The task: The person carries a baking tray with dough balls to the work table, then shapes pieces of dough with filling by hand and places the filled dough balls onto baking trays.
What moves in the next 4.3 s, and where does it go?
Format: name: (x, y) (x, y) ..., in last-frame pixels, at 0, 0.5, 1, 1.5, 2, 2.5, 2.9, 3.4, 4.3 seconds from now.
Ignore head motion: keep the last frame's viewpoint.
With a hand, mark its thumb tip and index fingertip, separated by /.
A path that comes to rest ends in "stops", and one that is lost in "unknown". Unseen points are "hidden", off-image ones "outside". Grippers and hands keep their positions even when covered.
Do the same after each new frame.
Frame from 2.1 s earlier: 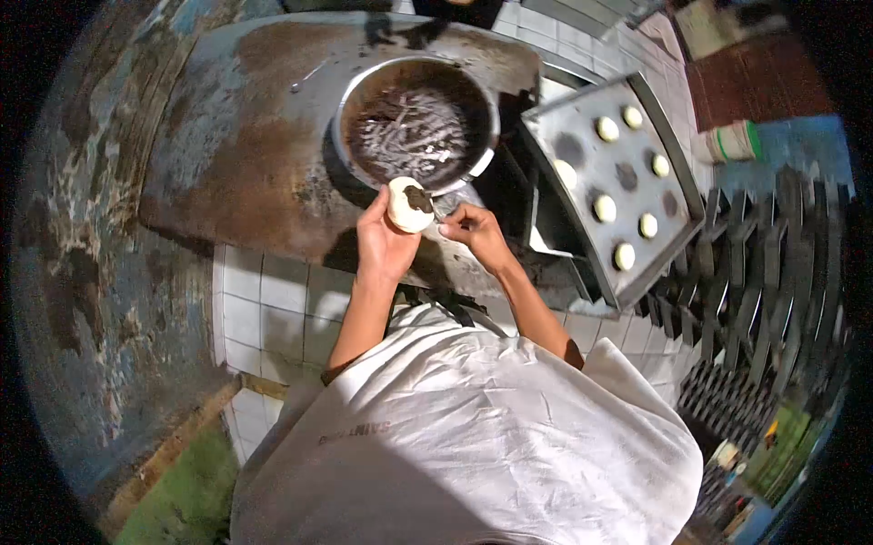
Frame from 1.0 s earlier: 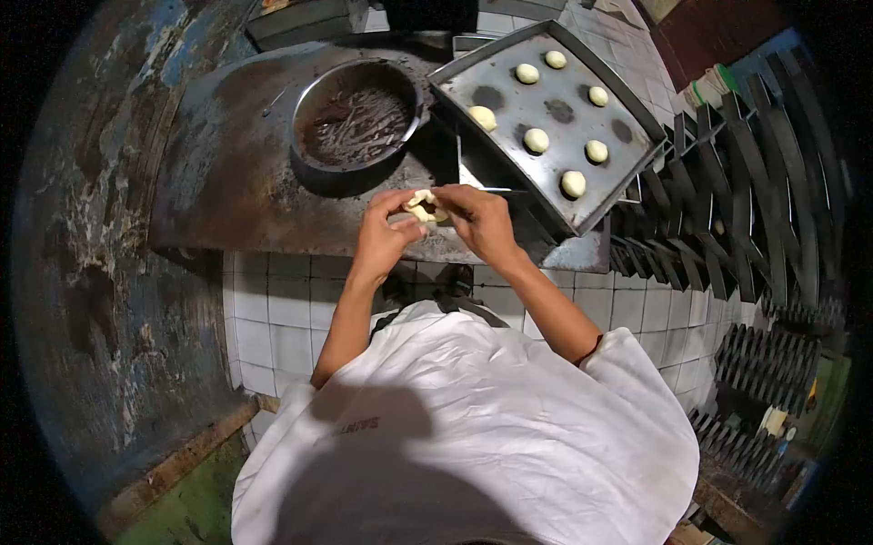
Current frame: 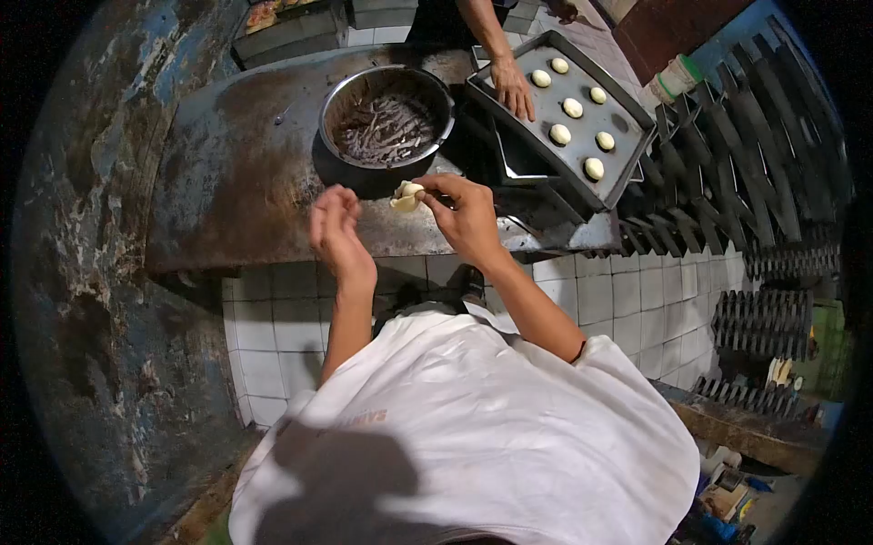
pale dough ball: (406, 196) (400, 203) (376, 195) (395, 191) (411, 201) (425, 198) (457, 187) (539, 193) hidden
left hand: (338, 198)/(347, 185) (389, 228)/(386, 184) (348, 191)/(362, 158) (369, 194)/(375, 163) (387, 199)/(406, 174) (402, 187)/(417, 177) (453, 165)/(463, 160) (566, 151)/(567, 155) (456, 218)/(457, 218)
right hand: (425, 200)/(419, 184) (401, 216)/(406, 182) (393, 225)/(377, 200) (399, 201)/(394, 180) (407, 203)/(414, 192) (436, 191)/(435, 172) (490, 180)/(488, 167) (553, 176)/(538, 181) (512, 86)/(513, 66)

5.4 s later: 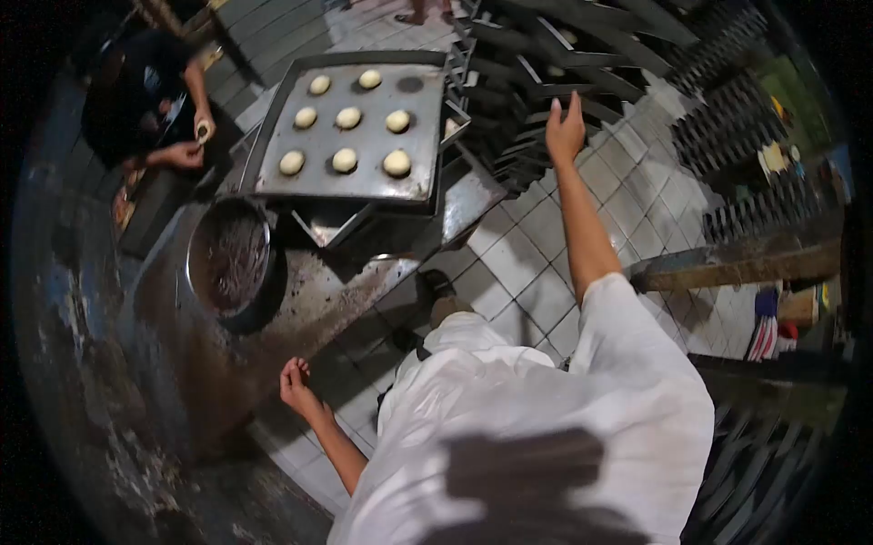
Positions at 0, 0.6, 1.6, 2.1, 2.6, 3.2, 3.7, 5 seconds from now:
metal baking tray: (352, 129) (351, 129) (344, 110) (353, 127) (353, 127) (353, 127) hidden hidden
metal spoon: (389, 256) (389, 256) (389, 256) (389, 256) (348, 273) (221, 276) (215, 293) hidden
pale dough ball: hidden hidden (335, 173) (346, 323) (296, 357) (253, 395) (233, 357) (328, 255)
left hand: (291, 363)/(295, 359) (344, 279)/(347, 276) (316, 173)/(308, 174) (345, 319)/(332, 312) (269, 365)/(273, 354) (233, 407)/(235, 396) (211, 369)/(215, 358) (332, 279)/(312, 250)
right hand: (555, 100)/(575, 89) (417, 175)/(420, 184) (407, 113)/(422, 126) (426, 212)/(447, 232) (375, 272)/(358, 265) (227, 280)/(222, 273) (209, 297)/(212, 294) (343, 269)/(316, 234)

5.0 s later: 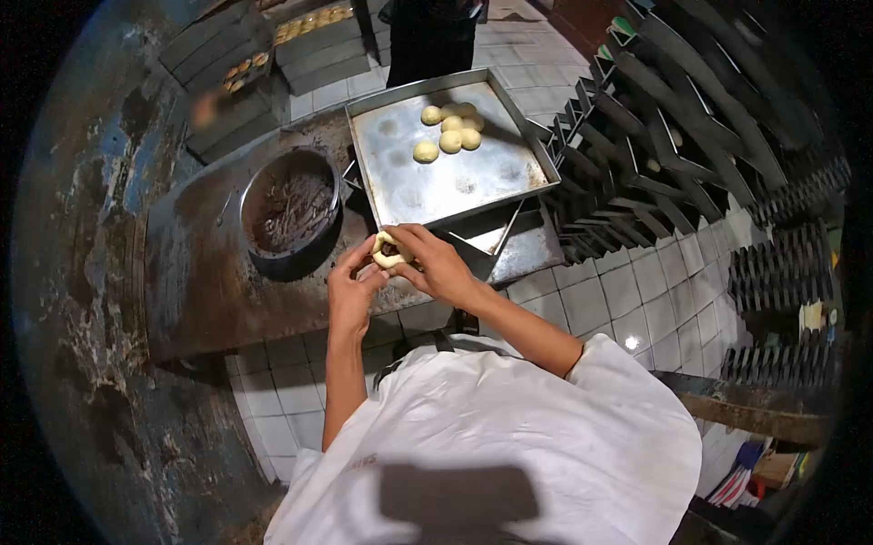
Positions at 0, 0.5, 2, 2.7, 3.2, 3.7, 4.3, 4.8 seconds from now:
pale dough ball: (390, 249) (343, 270) (430, 227) (457, 256) (461, 177) stops
pale dough ball: (426, 151) (426, 151) (426, 151) (426, 151) (426, 151) (420, 155) (403, 211) (329, 296)
left hand: (386, 273)/(378, 239) (319, 270)/(325, 251) (434, 211)/(442, 204) (449, 218)/(465, 215) (359, 332)/(357, 324) (341, 334)/(339, 328) (394, 210)/(396, 204) (301, 288)/(314, 282)
right hand: (400, 269)/(391, 228) (361, 292)/(357, 266) (451, 217)/(450, 215) (457, 239)/(451, 240) (459, 169)/(463, 169) (425, 158)/(422, 148) (404, 181)/(408, 195) (436, 275)/(429, 261)

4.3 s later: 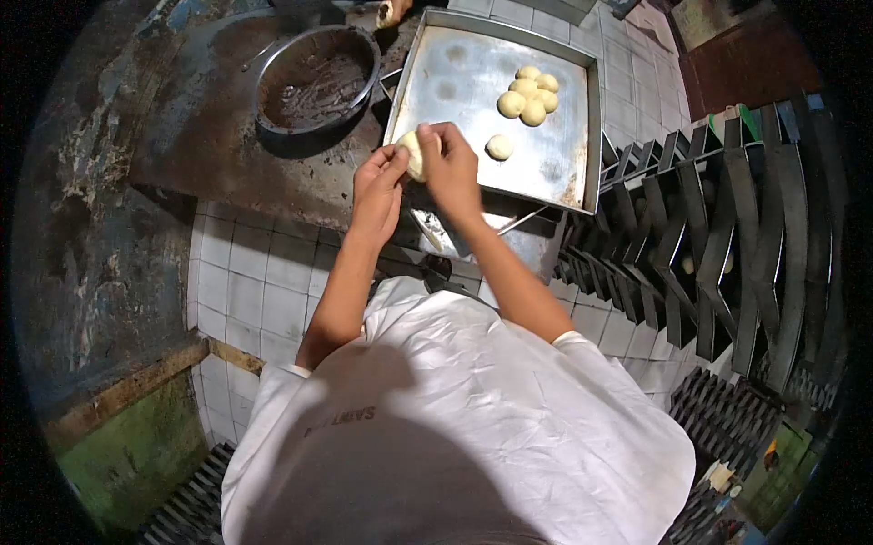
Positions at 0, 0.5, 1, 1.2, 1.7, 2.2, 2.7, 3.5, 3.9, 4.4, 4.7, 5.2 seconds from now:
metal spoon: (428, 232) (428, 232) (345, 82) (341, 87) (312, 120) (419, 223) hidden hidden hidden hidden hidden hidden
pale dough ball: (412, 154) (298, 197) (236, 188) (222, 198) (244, 167) (348, 173) (373, 199) (272, 171) (261, 182) (257, 182) (274, 193) (352, 186)
left hand: (400, 151)/(408, 144) (274, 179)/(291, 178) (204, 178)/(226, 171) (196, 191)/(212, 185) (218, 159)/(230, 152) (312, 160)/(336, 150) (355, 184)/(369, 177) (239, 180)/(251, 158) (232, 175)/(241, 165) (235, 180)/(249, 170) (235, 184)/(253, 171) (335, 161)/(347, 162)
right hand: (426, 127)/(425, 142) (418, 227)/(420, 210) (313, 75)/(316, 73) (315, 79)/(323, 82) (282, 107)/(289, 110) (414, 226)/(422, 230) (380, 201)/(375, 180) (257, 177)/(263, 166) (254, 195)/(252, 175) (229, 205)/(231, 184) (260, 194)/(269, 185) (345, 190)/(351, 172)

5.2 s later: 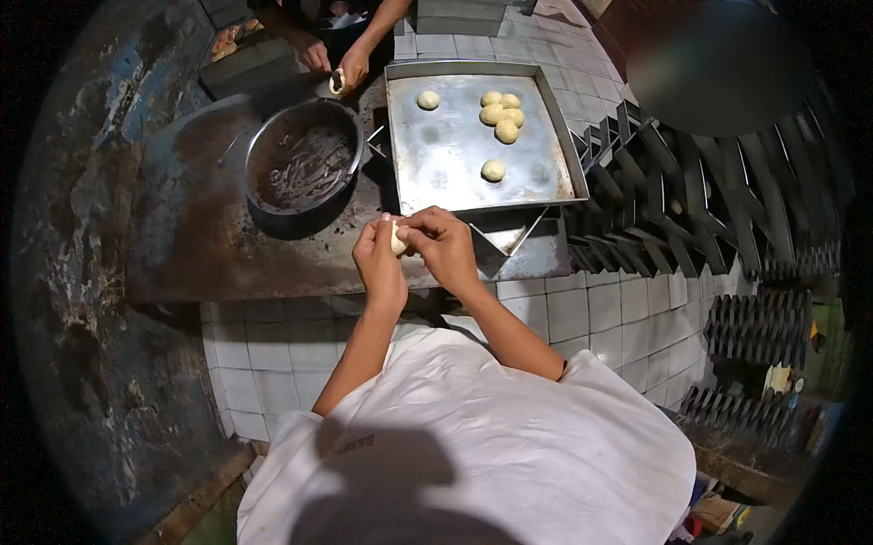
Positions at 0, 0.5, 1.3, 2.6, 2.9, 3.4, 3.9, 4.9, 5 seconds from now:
metal spoon: hidden (454, 253) (454, 253) (364, 237) (282, 158) (286, 167) (344, 222) hidden hidden
pale dough ball: (398, 238) (443, 194) (436, 178) stops
pale dough ball: (506, 131) (506, 131) (506, 122) (294, 273) (255, 288) (247, 300) (325, 230) (389, 245) (373, 244)
left hand: (384, 218)/(394, 217) (409, 223)/(415, 210) (360, 280)/(361, 271) (259, 264)/(270, 259) (217, 288)/(227, 280) (214, 300)/(222, 293) (291, 226)/(303, 214) (394, 272)/(380, 235) (373, 266)/(357, 227)
right hand: (403, 240)/(401, 223) (449, 202)/(439, 184) (500, 131)/(501, 116) (391, 261)/(385, 245) (285, 158)/(287, 158) (285, 169)/(291, 168) (343, 235)/(352, 232) (412, 254)/(398, 229) (396, 247)/(385, 230)

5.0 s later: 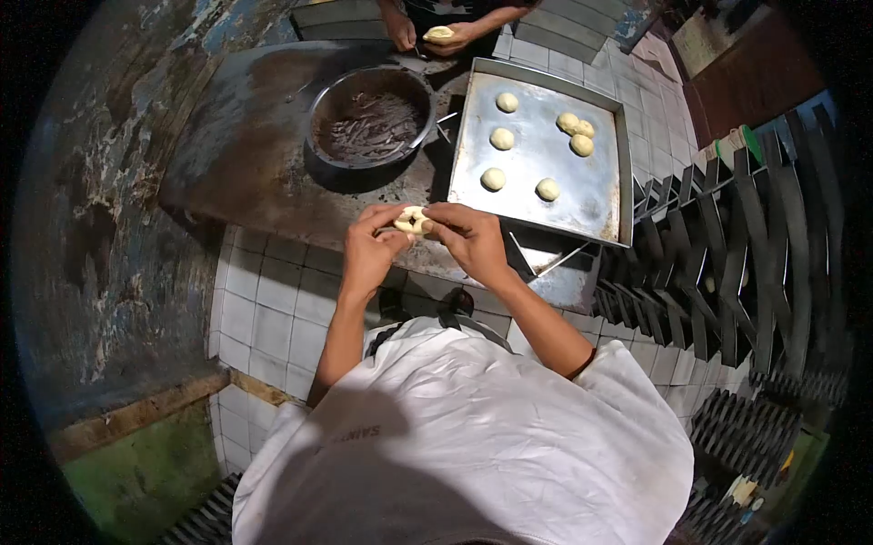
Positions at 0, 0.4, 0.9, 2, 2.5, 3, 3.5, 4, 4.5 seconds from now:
pale dough ball: (413, 221) (359, 202) (332, 209) (407, 209) (512, 251) (595, 203) stops
pale dough ball: (581, 144) (581, 144) (581, 144) (581, 144) (581, 144) (581, 144) (577, 143) (607, 160) (476, 202)
left hand: (406, 240)/(403, 199) (332, 205)/(350, 182) (304, 193)/(320, 188) (395, 185)/(406, 192) (529, 222)/(537, 221) (423, 216)/(428, 213) (406, 209)/(409, 205) (570, 166)/(569, 156) (467, 175)/(479, 174)
right hand: (434, 229)/(429, 210) (358, 207)/(373, 192) (330, 216)/(331, 194) (404, 214)/(407, 203) (526, 241)/(512, 232) (606, 170)/(614, 161) (589, 156)/(585, 143) (627, 157)/(620, 153) (495, 182)/(487, 191)

